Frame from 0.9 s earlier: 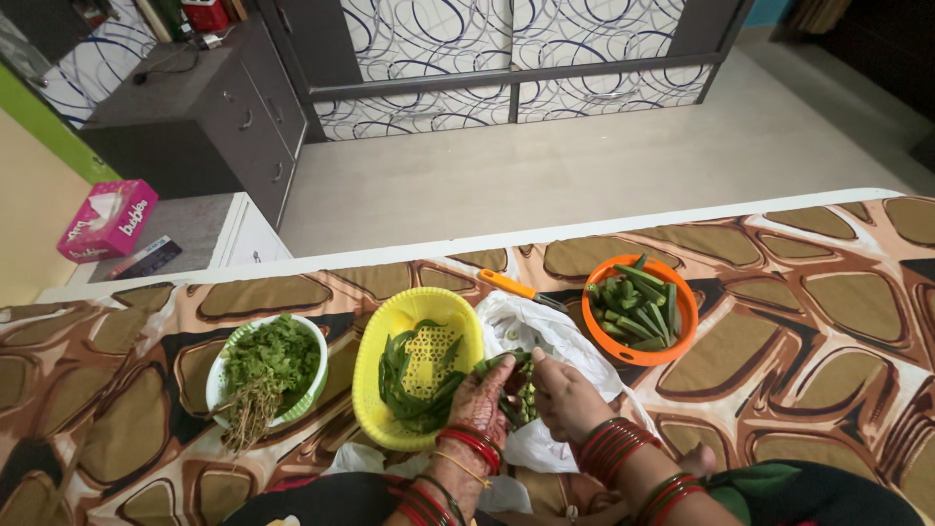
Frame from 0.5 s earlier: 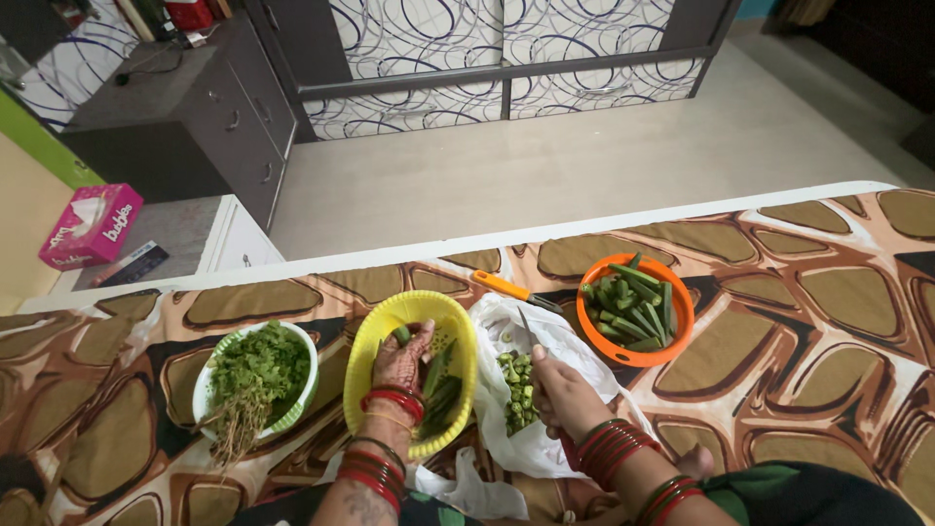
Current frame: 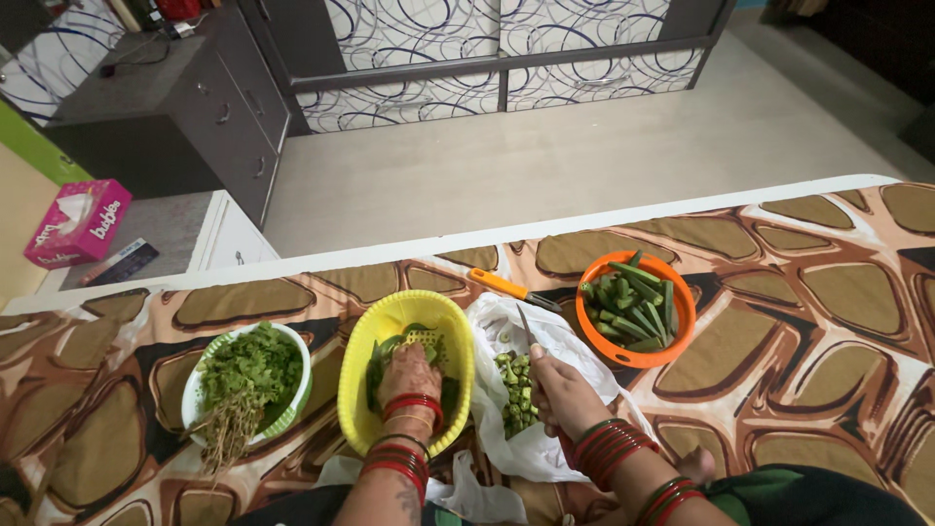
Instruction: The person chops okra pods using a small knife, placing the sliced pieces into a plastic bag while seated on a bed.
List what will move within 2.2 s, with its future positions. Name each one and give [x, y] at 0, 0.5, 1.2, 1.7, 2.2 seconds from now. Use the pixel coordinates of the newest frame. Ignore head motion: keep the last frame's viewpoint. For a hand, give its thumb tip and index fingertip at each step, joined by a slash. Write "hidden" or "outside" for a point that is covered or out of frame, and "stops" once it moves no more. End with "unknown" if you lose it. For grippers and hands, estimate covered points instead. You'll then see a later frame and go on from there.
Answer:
small red-handled knife: [529, 335] [526, 363] [542, 342] [522, 374] [522, 357]
small bunch of okra pods: [433, 352] [481, 369] [495, 370] [491, 370] [473, 380]
left hand: [438, 367]/[419, 356] [499, 375]/[498, 363] [516, 383]/[507, 373] [506, 368]/[509, 368] [488, 367]/[485, 360]
right hand: [535, 349]/[537, 385] [531, 356]/[533, 385] [522, 368]/[522, 373] [521, 364]/[513, 389] [539, 362]/[552, 386]

